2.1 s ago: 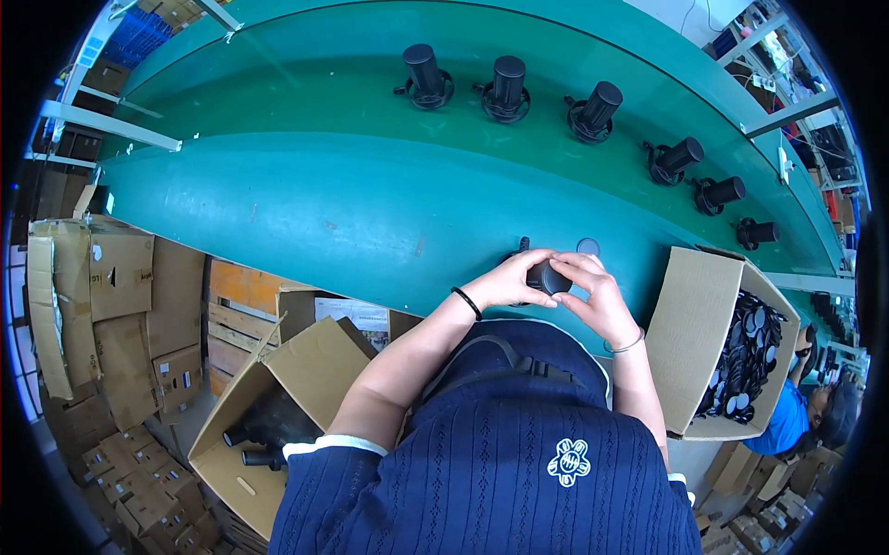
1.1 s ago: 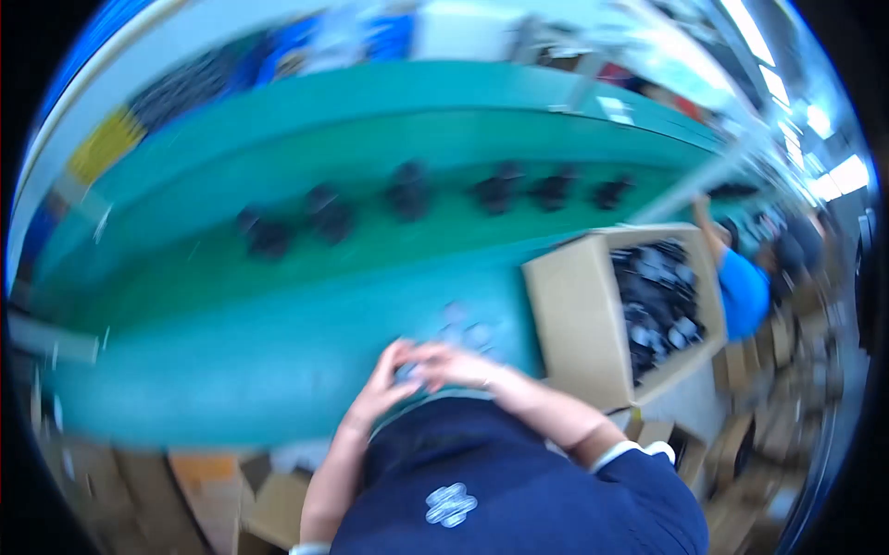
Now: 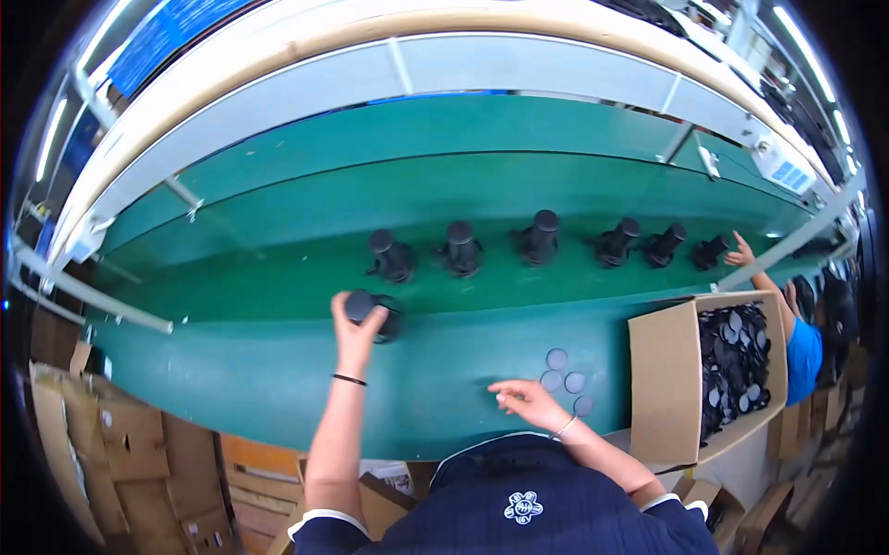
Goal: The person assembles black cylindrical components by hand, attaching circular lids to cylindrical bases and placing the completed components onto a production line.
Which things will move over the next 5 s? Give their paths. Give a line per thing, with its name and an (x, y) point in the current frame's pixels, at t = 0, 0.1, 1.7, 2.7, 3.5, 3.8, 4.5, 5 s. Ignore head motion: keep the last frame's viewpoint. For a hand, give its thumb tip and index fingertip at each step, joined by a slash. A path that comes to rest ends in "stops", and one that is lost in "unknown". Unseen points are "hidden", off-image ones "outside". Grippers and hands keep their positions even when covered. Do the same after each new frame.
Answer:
black cylindrical base with ring collar: (372, 314) (340, 297) (340, 271) stops
black cylindrical base with ring collar: hidden hidden hidden outside outside (459, 464) (464, 387) (478, 376)
round black lid: (358, 304) (331, 286) (326, 259) stops
left hand: (381, 313)/(355, 295) (350, 291)/(326, 279) outside outside outside/(352, 549) (419, 473)/(444, 431) (447, 360)/(460, 361) (443, 354)/(450, 340)

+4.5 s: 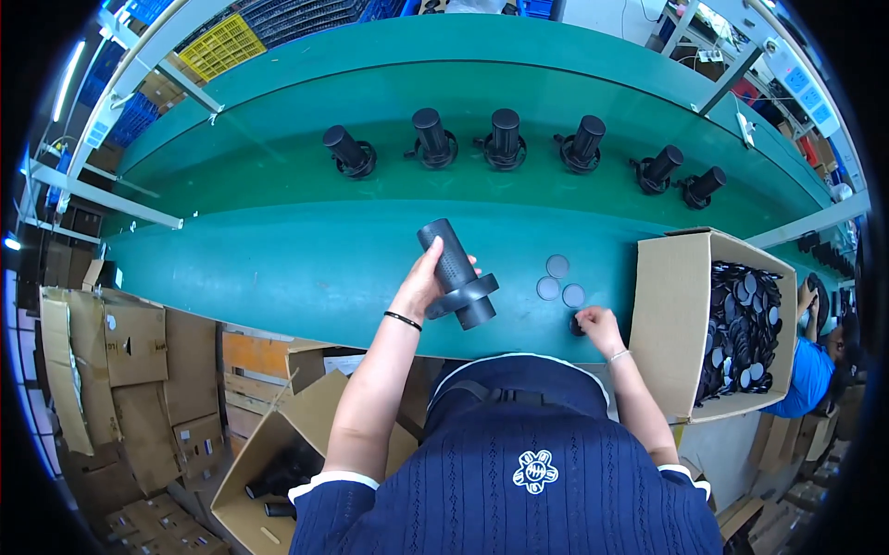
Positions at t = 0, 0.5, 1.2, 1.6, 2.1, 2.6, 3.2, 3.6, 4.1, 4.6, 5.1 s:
black cylindrical base with ring collar: (456, 273) (470, 259) (480, 279) (487, 279) (498, 274) (505, 289) (503, 294) (494, 292) (485, 282) (499, 284) (498, 274)
round black lid: (557, 265) (557, 265) (555, 267) (553, 268) (556, 228) (548, 241) (540, 265) (540, 276) (549, 264) (555, 269) (547, 265)
left hand: (441, 238)/(458, 248) (434, 225)/(446, 218) (484, 280)/(471, 245) (493, 285)/(487, 251) (512, 299)/(520, 257) (511, 314)/(531, 267) (509, 324)/(531, 282) (497, 318)/(513, 283) (496, 294)/(493, 261) (515, 297)/(509, 263) (515, 278)/(507, 244)
right hand: (578, 314)/(575, 313) (486, 311)/(489, 289) (535, 271)/(542, 250) (550, 269)/(546, 257) (580, 238)/(550, 218) (573, 247)/(545, 225) (563, 254)/(529, 257) (543, 265)/(515, 267) (561, 264)/(537, 246) (575, 272)/(546, 258) (569, 265)/(545, 251)

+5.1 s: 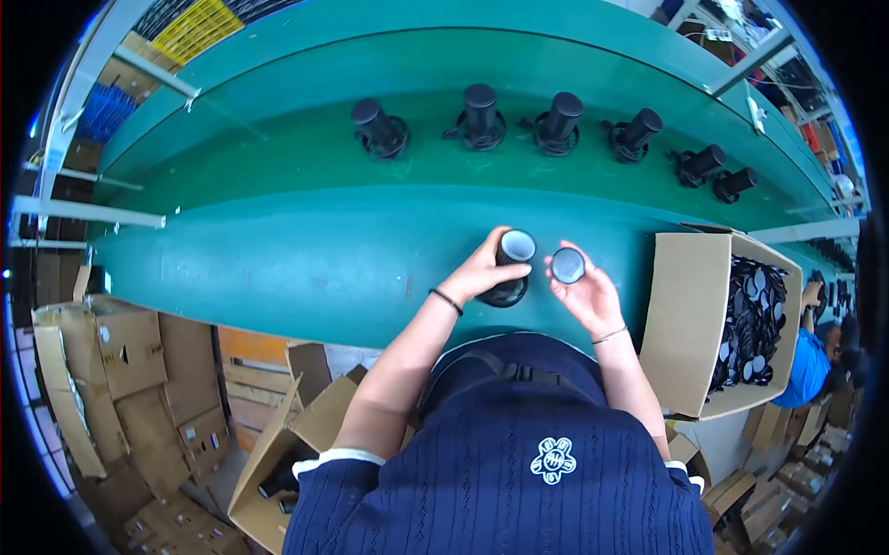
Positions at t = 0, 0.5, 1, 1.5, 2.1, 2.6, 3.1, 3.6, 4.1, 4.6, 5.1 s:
black cylindrical base with ring collar: (510, 268) (512, 280) (511, 284) (510, 286) (511, 287) (504, 288) (495, 291) (503, 290) (487, 290) (321, 139) (345, 128)
round black lid: (567, 265) (532, 272) (531, 279) (531, 282) (531, 284) (520, 288) (510, 298) (527, 299) (487, 292) (305, 126) (329, 111)
left hand: (529, 274)/(518, 234) (540, 301)/(533, 257) (536, 308)/(531, 263) (536, 308)/(532, 264) (535, 309)/(532, 266) (524, 307)/(523, 270) (516, 310)/(517, 271) (534, 319)/(528, 265) (501, 314)/(489, 251) (336, 129)/(310, 121) (288, 230)/(280, 218)
right hand: (588, 264)/(561, 245) (538, 292)/(532, 260) (536, 304)/(531, 271) (536, 304)/(531, 272) (538, 308)/(530, 274) (522, 312)/(517, 274) (514, 299)/(506, 278) (525, 293)/(518, 280) (500, 287)/(492, 267) (521, 302)/(514, 293) (522, 292)/(515, 288)

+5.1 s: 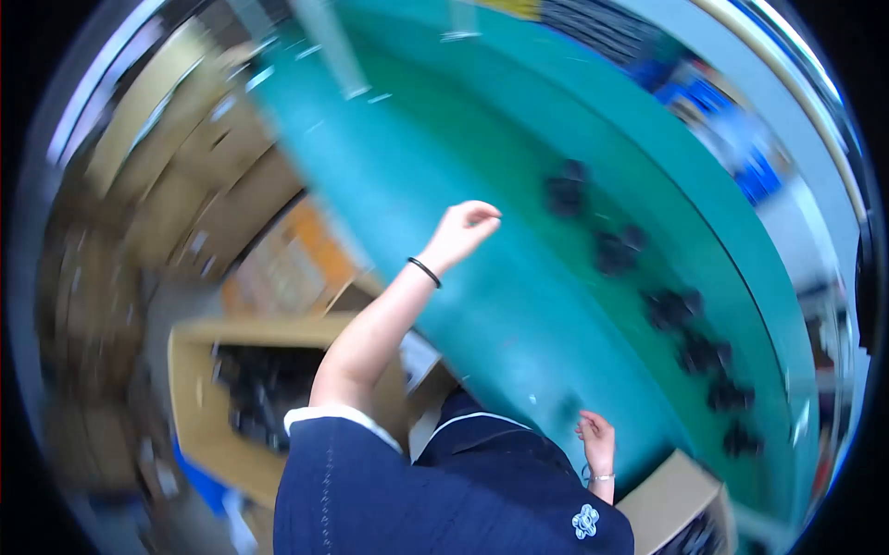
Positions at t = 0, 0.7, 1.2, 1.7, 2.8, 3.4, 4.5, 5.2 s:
black cylindrical base with ring collar: hidden hidden (285, 360) (248, 364) (569, 410) (589, 448) (591, 418) (584, 414)
round black lid: hidden hidden hidden hidden (607, 446) (629, 461) (624, 438) (612, 416)
left hand: (494, 227)/(495, 210) (284, 388)/(287, 392) (276, 348)/(269, 354) (273, 368)/(241, 346) (594, 396)/(589, 374) (586, 467)/(614, 437) (596, 443)/(619, 413) (595, 438)/(616, 407)
right hand: (579, 423)/(576, 416) (532, 411)/(529, 403) (537, 444)/(536, 437) (354, 410)/(340, 395) (606, 456)/(621, 444) (640, 489)/(645, 449) (641, 451)/(639, 426) (608, 432)/(624, 409)

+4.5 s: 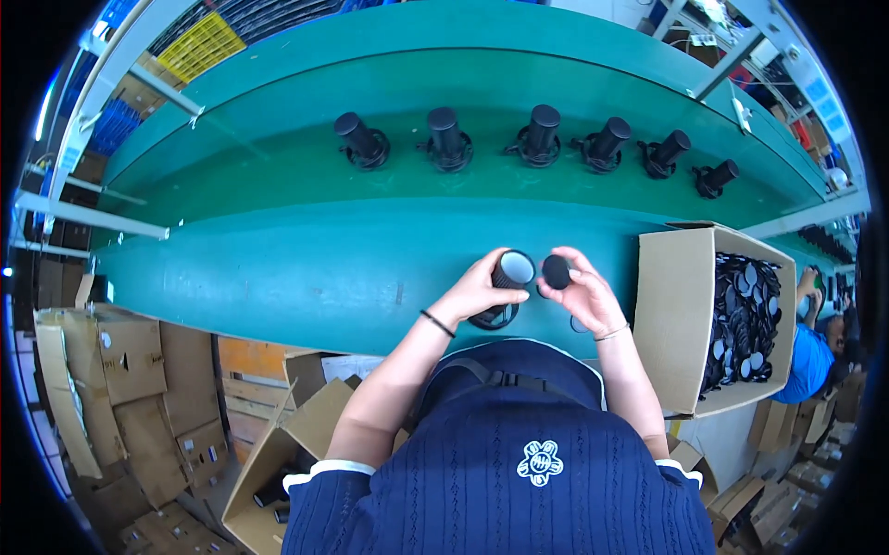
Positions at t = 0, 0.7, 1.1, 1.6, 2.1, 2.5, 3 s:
round black lid: (556, 272) (525, 267) (516, 290) (511, 296) (514, 298) (520, 298) (510, 300)
left hand: (528, 301)/(526, 259) (531, 297)/(526, 256) (521, 319)/(515, 275) (517, 325)/(511, 281) (519, 322)/(512, 281) (523, 321)/(516, 280) (514, 316)/(511, 283)
right hand: (572, 269)/(550, 252) (531, 283)/(524, 252) (522, 312)/(512, 279) (517, 321)/(507, 286) (518, 321)/(509, 287) (523, 320)/(512, 286) (519, 313)/(510, 285)

